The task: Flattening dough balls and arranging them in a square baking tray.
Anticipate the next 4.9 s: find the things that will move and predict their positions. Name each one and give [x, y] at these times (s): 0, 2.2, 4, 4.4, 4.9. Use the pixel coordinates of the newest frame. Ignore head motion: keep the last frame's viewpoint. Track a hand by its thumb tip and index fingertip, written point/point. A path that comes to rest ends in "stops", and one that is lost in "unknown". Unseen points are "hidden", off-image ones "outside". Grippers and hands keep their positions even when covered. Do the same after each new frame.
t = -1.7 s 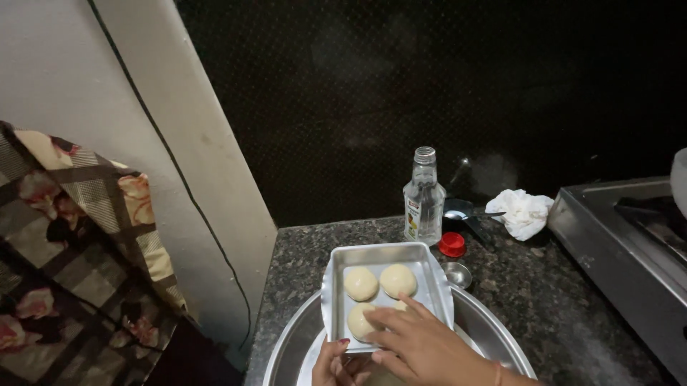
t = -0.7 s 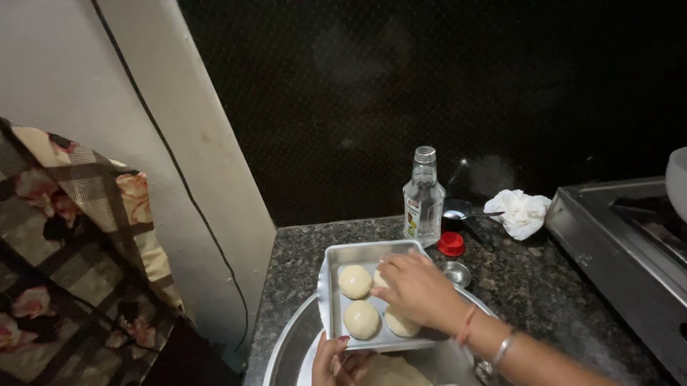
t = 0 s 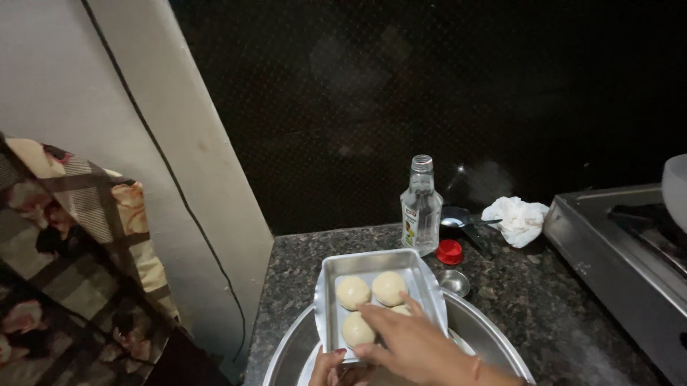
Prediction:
square metal baking tray: [379, 300] [368, 296] hidden [457, 255] [458, 250]
white cloth: [516, 220] [516, 220] [516, 220] [521, 206] [510, 203]
left hand: [339, 351]/[346, 326] [325, 345]/[334, 325] unknown

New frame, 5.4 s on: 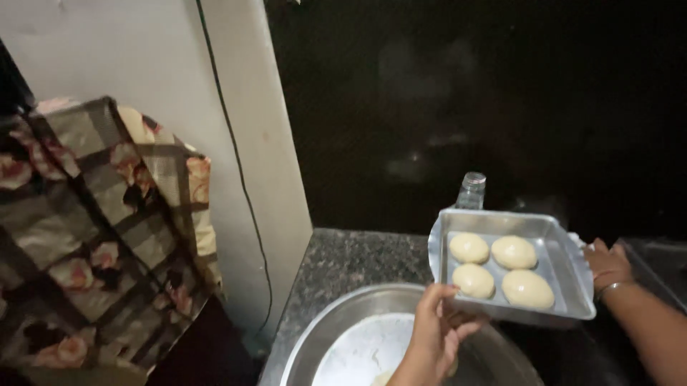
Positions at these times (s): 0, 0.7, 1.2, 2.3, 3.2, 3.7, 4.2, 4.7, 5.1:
square metal baking tray: [509, 266] [512, 271] [513, 273] [458, 296] [358, 311] [360, 294] [368, 294] [373, 291] [381, 288]
white cloth: [577, 242] [581, 242] [591, 257] hidden [414, 283] [402, 276] [397, 275] [398, 272] [414, 269]
left hand: [448, 290]/[464, 287] [454, 290]/[469, 291] [453, 291]/[470, 293] [411, 320]/[423, 316] [327, 335]/[341, 333] [335, 317]/[345, 318] [341, 305]/[351, 311] [346, 296]/[366, 309] [353, 286]/[375, 301]
right hand: [576, 273]/[577, 258] [598, 239]/[596, 240] [607, 277]/[600, 269] unknown

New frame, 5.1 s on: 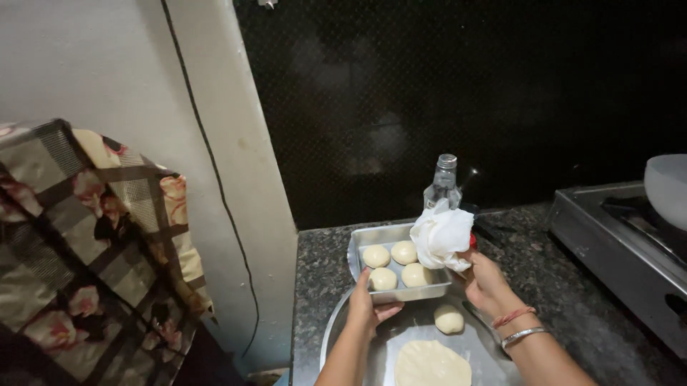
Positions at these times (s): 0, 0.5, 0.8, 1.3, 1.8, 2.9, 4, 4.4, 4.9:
square metal baking tray: [397, 264] [411, 251] [414, 241] [408, 242] [390, 232] [366, 217] stops
white cloth: [441, 236] [461, 228] [450, 230] [438, 229] [412, 229] [404, 232] [397, 241] [408, 237] [394, 236]
left hand: [367, 269]/[385, 279] [378, 267]/[391, 275] [387, 267]/[387, 286] [368, 270]/[353, 268] [354, 263]/[340, 263] [401, 238]/[375, 233] [358, 235]/[345, 235] [392, 229]/[377, 230] [341, 215]/[351, 213]
right hand: [461, 249]/[454, 246] [477, 243]/[467, 239] [467, 241]/[459, 237] [454, 239]/[447, 231] [429, 239]/[420, 230] [419, 253]/[425, 257] [431, 229]/[424, 226] [434, 222]/[424, 220] [442, 218]/[438, 214]

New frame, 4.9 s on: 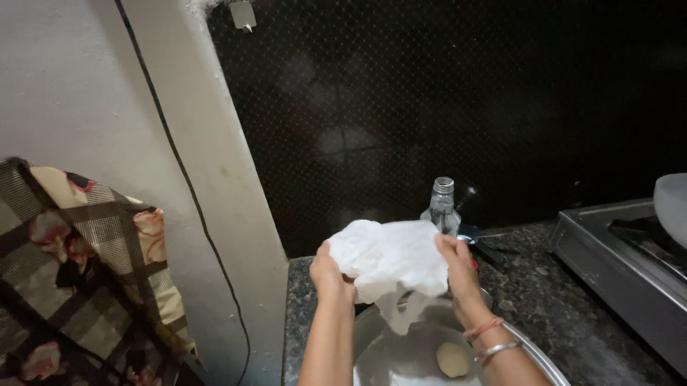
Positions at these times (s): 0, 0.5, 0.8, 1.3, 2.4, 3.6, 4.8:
white cloth: [389, 261] [397, 254] [402, 262] [377, 247] [410, 245] [386, 205] [370, 271]
left hand: [331, 241]/[341, 237] [324, 231]/[331, 230] [387, 253]/[373, 236] [329, 238]/[349, 231] [411, 291]/[376, 255] [303, 259]/[325, 242] [322, 280]/[324, 255]
right hand: [438, 240]/[433, 235] [433, 240]/[425, 225] [429, 232]/[425, 221] [385, 273]/[396, 220] [442, 207]/[428, 206] [475, 201]/[443, 188] [421, 276]/[412, 258]

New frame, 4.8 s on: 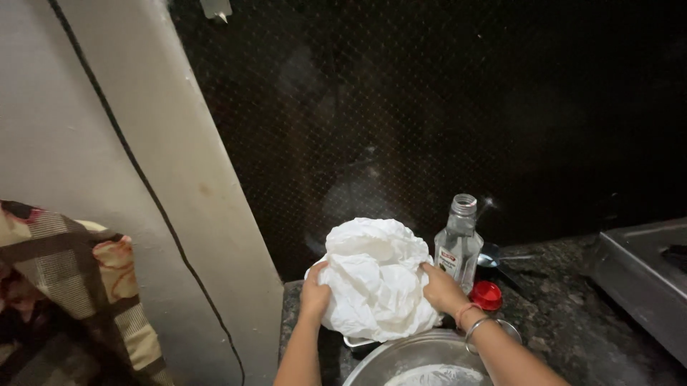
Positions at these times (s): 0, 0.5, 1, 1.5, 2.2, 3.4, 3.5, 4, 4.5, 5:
clear labeled bottle: [457, 249] [457, 249] [457, 249] [457, 249] [457, 249] [449, 249] [449, 248] [476, 249] [484, 256] [484, 256]
left hand: [325, 290]/[327, 262] [332, 276]/[330, 267] [328, 287]/[325, 274] [325, 279]/[310, 279] [330, 280]/[331, 271] [333, 306]/[330, 299] [333, 306]/[330, 298] [331, 302]/[328, 297] [337, 307]/[326, 327] [330, 326]/[333, 326]
right hand: [431, 285]/[421, 265] [438, 294]/[419, 272] [434, 304]/[422, 287] [429, 287]/[422, 271] [418, 295]/[414, 278] [436, 279]/[469, 263] [437, 278]/[469, 263] [462, 270]/[498, 253] [449, 294]/[464, 296] [445, 309]/[446, 305]

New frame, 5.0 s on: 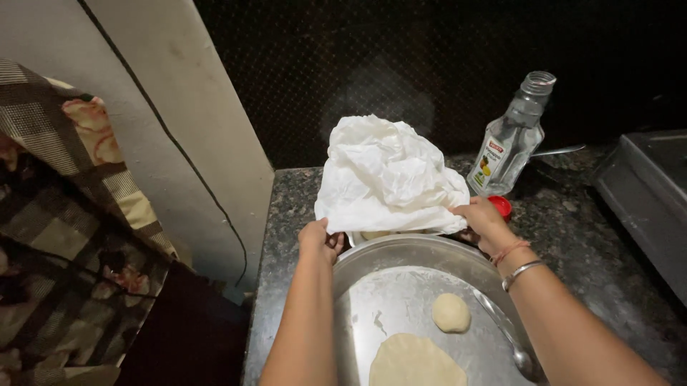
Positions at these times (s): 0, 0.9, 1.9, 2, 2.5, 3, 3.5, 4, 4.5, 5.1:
white cloth: [386, 180] [387, 185] [391, 183] [391, 183] [389, 182] [387, 190] [387, 192] [388, 198] [390, 201] [391, 207]
left hand: [326, 217]/[329, 218] [349, 238]/[349, 237] [348, 243]/[352, 245] [352, 234]/[354, 241] [355, 246]/[344, 239] [340, 233]/[328, 194] [337, 211]/[337, 196] [334, 195]/[332, 205] [327, 200]/[328, 212] [328, 206]/[325, 195]
right hand: [451, 208]/[452, 205] [445, 222]/[451, 215] [443, 222]/[457, 207] [442, 221]/[449, 209] [448, 217]/[444, 212] [446, 218]/[448, 203] [452, 205]/[451, 202] [456, 209]/[460, 195] [457, 205]/[451, 191] [450, 206]/[443, 192]

